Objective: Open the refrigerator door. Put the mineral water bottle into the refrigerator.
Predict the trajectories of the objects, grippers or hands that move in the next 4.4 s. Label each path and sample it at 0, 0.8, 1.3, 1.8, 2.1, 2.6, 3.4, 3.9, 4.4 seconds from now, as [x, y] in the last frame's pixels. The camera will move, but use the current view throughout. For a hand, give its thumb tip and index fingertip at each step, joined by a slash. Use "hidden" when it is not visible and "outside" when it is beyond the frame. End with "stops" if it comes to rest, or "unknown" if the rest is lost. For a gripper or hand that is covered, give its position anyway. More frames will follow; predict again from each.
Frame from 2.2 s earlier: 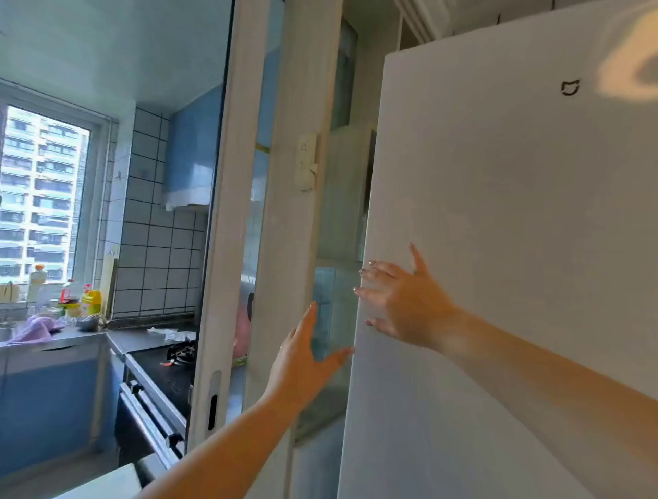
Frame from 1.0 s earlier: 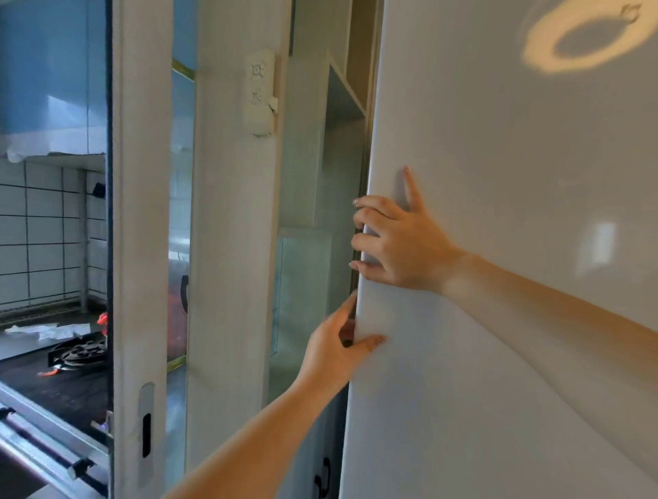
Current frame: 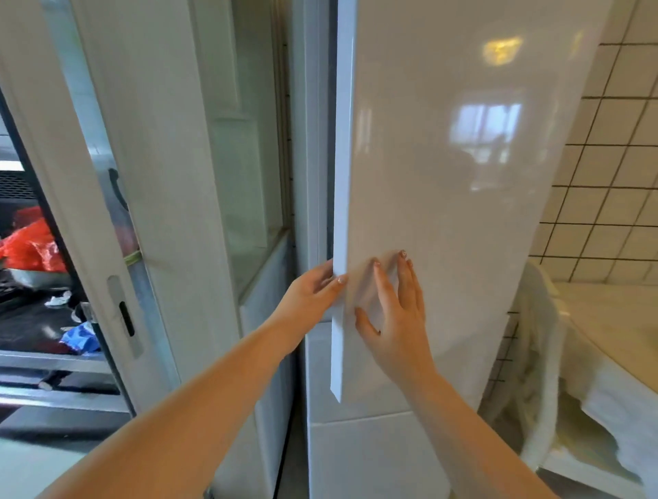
white refrigerator door: [452, 113] [561, 205] outside outside outside outside outside outside hidden
left hand: [347, 276]/[357, 265] [564, 411]/[518, 343] outside outside outside outside outside outside outside
right hand: [356, 304]/[377, 258] [513, 450]/[587, 391] outside outside outside outside outside unknown

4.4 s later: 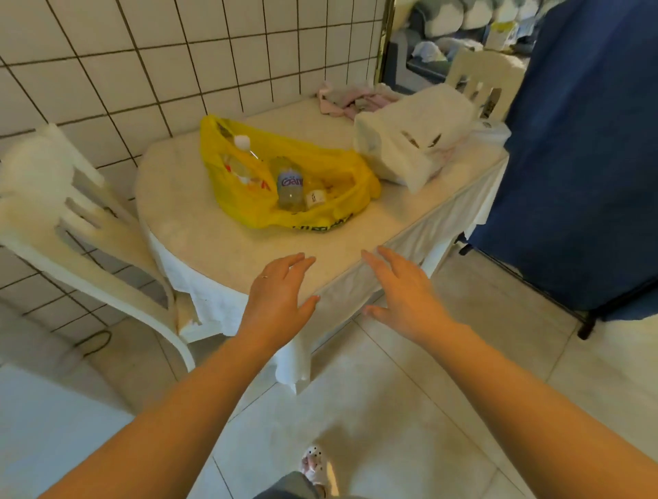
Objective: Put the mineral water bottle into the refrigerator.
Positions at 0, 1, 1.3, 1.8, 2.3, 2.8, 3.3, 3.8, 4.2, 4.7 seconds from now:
yellow plastic bag: [288, 180] [288, 180] [303, 186] [299, 194] [296, 195] [294, 194] [299, 199] stops
red-label water bottle with white cap: [245, 162] [245, 162] [245, 162] [245, 162] [245, 162] [245, 162] [245, 162] [248, 162] [250, 159] [255, 131]
red-label water bottle with white cap: hidden [222, 140] [222, 140] [222, 140] [222, 140] [222, 140] [222, 140] [218, 144] [232, 144] [267, 97]
left hand: [317, 291]/[310, 253] [284, 137]/[258, 127] [268, 136]/[236, 114] [255, 134]/[222, 130] [259, 139]/[221, 118] [225, 112]/[202, 123] [243, 118]/[212, 120] [264, 155]/[232, 139] [267, 149]/[239, 139] [276, 125]/[236, 101]
right hand: [360, 303]/[364, 245] [290, 152]/[269, 121] [260, 146]/[245, 149] [228, 134]/[212, 121] [215, 117]/[213, 124] [211, 119]/[192, 116] [210, 128]/[195, 115] [221, 155]/[200, 130] [234, 159]/[220, 136] [261, 110]/[242, 72]

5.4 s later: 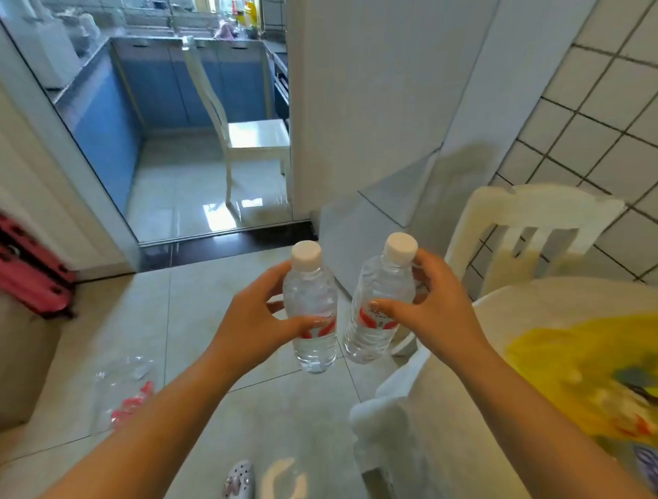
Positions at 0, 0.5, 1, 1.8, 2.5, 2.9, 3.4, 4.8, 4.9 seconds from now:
red-label water bottle with white cap: [311, 311] [86, 198] [115, 103] [262, 25] outside outside outside outside outside
red-label water bottle with white cap: [379, 300] [147, 193] [164, 104] [282, 23] outside outside outside outside outside
left hand: [324, 316]/[305, 258] [88, 198]/[80, 158] [121, 100]/[107, 69] [265, 29]/[272, 9] outside outside outside [458, 1]/outside outside
right hand: [370, 300]/[395, 249] [151, 195]/[167, 154] [162, 102]/[180, 74] [285, 26]/[300, 7] outside outside outside [448, 9]/[462, 1] [450, 8]/[464, 1]

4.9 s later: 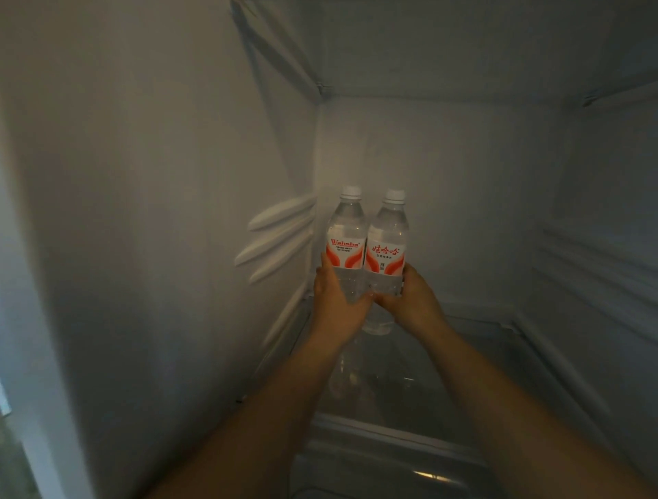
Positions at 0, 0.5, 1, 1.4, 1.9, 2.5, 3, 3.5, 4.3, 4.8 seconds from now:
red-label water bottle with white cap: [345, 257] [334, 247] [332, 245] [328, 246] [328, 246] hidden hidden hidden hidden hidden
red-label water bottle with white cap: [387, 262] [370, 250] [368, 250] [364, 251] [364, 251] hidden hidden hidden hidden hidden
left hand: [384, 272]/[341, 247] [362, 277]/[323, 246] [360, 277]/[321, 251] [366, 322]/[360, 301] outside/[372, 431] unknown
right hand: [364, 286]/[378, 264] [353, 279]/[370, 257] [353, 281]/[376, 253] [412, 312]/[429, 262] outside/[523, 453] unknown

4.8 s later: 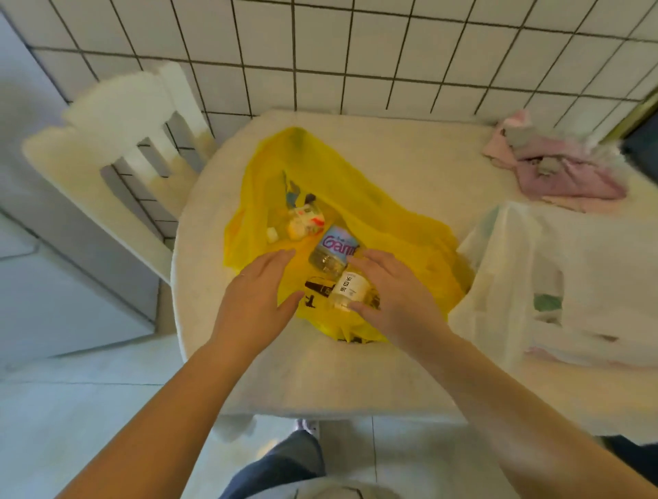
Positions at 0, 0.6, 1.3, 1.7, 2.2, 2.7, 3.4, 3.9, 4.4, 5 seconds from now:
yellow plastic bag: [334, 242] [334, 242] [339, 231] [340, 222] [345, 248] [330, 239] [333, 260] [344, 256] stops
red-label water bottle with white cap: [303, 222] [303, 222] [303, 222] [303, 222] [303, 222] [303, 222] [303, 222] [303, 206] [283, 181] [300, 188]
blue-label Ganten water bottle: [295, 192] [295, 192] [295, 192] [295, 192] [300, 175] [298, 169] [298, 171] [303, 174] [315, 178] [318, 179]
left hand: [301, 294]/[291, 252] [295, 210]/[280, 164] [297, 163]/[288, 120] [307, 145]/[293, 104] [306, 173]/[286, 137] [291, 192]/[273, 150] [271, 239]/[264, 224] [276, 220]/[270, 211] [273, 165]/[274, 149] [309, 187]/[298, 163]
right hand: [348, 304]/[350, 254] [306, 229]/[300, 175] [314, 168]/[306, 141] [336, 128]/[321, 126] [329, 166]/[311, 152] [296, 158]/[305, 122] [290, 166]/[300, 126] [290, 169]/[301, 146] [303, 172]/[312, 153] [308, 180]/[311, 156]

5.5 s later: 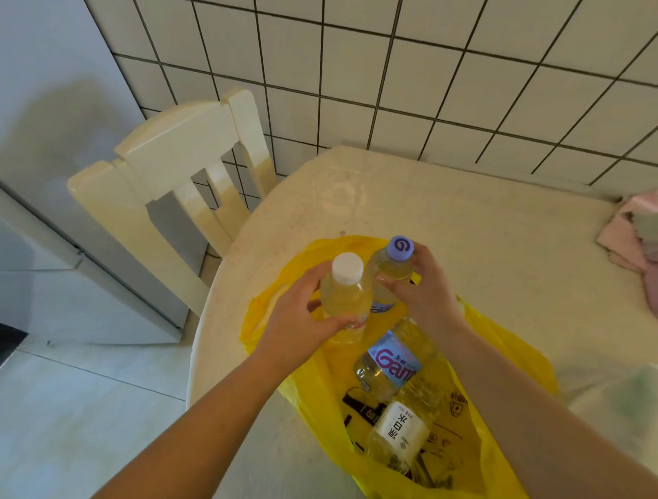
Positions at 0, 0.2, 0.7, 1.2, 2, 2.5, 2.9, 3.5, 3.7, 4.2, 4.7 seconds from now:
red-label water bottle with white cap: [345, 298] [314, 291] outside hidden hidden hidden hidden outside outside outside outside
blue-label Ganten water bottle: [389, 275] [395, 272] outside hidden hidden hidden hidden outside outside outside outside
left hand: [360, 315]/[341, 262] [335, 310]/[300, 251] outside unknown
right hand: [378, 277]/[392, 246] [389, 268]/[408, 228] outside/[302, 443] unknown

